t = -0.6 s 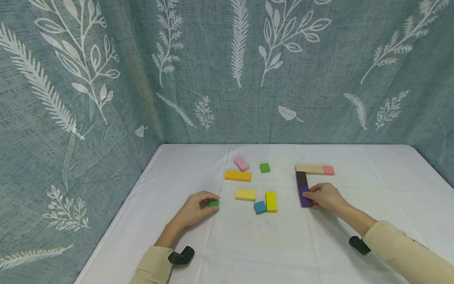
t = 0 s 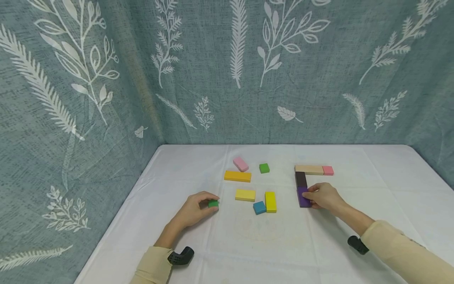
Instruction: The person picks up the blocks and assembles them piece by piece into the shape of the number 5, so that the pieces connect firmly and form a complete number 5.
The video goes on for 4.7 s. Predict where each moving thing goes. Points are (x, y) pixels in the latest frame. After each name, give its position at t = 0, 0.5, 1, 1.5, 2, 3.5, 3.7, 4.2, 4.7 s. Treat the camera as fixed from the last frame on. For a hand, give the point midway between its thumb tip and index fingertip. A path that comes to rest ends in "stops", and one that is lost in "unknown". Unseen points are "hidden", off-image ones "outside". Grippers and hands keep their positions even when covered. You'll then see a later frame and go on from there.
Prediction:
right hand: (295, 193) (296, 191) (294, 179) (282, 171) (273, 170) (241, 169) (236, 171) (230, 174) (228, 176)

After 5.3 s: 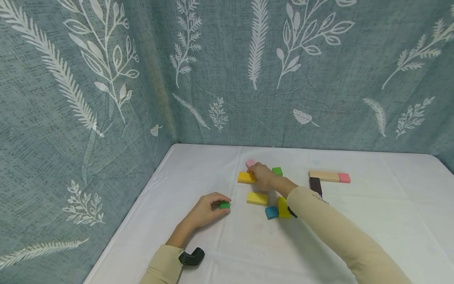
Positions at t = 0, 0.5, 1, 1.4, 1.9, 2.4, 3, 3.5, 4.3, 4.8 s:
long orange block: (251, 178) (264, 173) (290, 174) (310, 182) (336, 194) (346, 208) stops
right hand: (242, 177) (256, 172) (280, 174) (299, 181) (321, 192) (331, 204) (328, 207) (327, 206) (315, 180) (295, 168)

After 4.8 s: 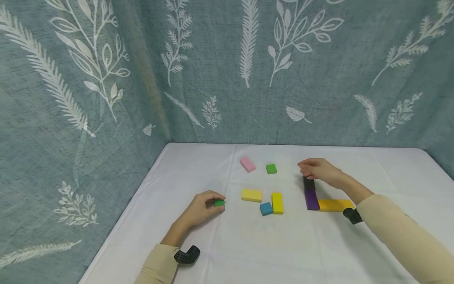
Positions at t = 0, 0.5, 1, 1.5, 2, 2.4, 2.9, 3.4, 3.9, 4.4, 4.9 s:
green cube: (272, 169) (272, 169) (272, 169) (270, 169) (271, 169) (271, 169) (270, 168) (269, 167) (269, 168) (283, 164) (308, 166)
right hand: (288, 165) (272, 162) (261, 160) (260, 159) (261, 157) (260, 161) (257, 165) (256, 166) (256, 167) (269, 163) (293, 166)

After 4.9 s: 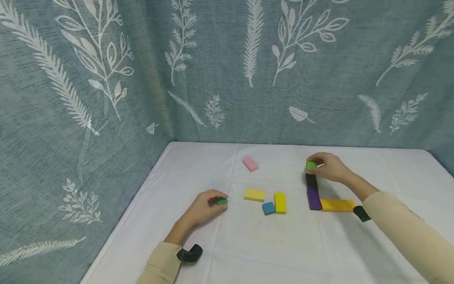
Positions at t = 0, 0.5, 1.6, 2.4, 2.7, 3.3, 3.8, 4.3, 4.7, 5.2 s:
green cube: (311, 166) (331, 174) (363, 204) stops
right hand: (296, 166) (314, 175) (343, 202) (342, 201) (341, 191) (322, 180) (304, 175) (290, 178) (282, 189) (274, 192)

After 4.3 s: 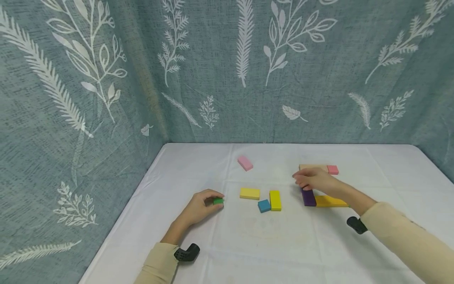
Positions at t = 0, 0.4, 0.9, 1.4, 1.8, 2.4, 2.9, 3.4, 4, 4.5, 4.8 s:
bright yellow rectangular block: (275, 200) (275, 200) (272, 201) (265, 203) (264, 202) (262, 204) (260, 204) (260, 203) (264, 202) (269, 204) (269, 203)
blue cube: (265, 206) (265, 206) (263, 206) (256, 208) (255, 209) (254, 210) (253, 212) stops
right hand: (284, 176) (277, 187) (269, 190) (262, 191) (257, 195) (250, 199) (249, 201) (247, 200) (252, 198) (256, 199) (256, 201)

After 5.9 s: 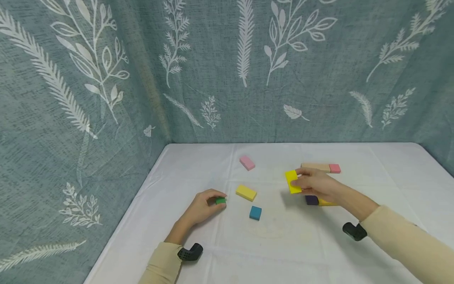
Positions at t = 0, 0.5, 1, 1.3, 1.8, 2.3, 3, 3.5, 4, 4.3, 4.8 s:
bright yellow rectangular block: (293, 181) (328, 184) (353, 199) (359, 212) (361, 215) stops
right hand: (282, 176) (317, 177) (342, 191) (347, 203) (349, 209) (351, 209) (351, 208) (352, 208) (352, 208) (354, 202) (348, 178)

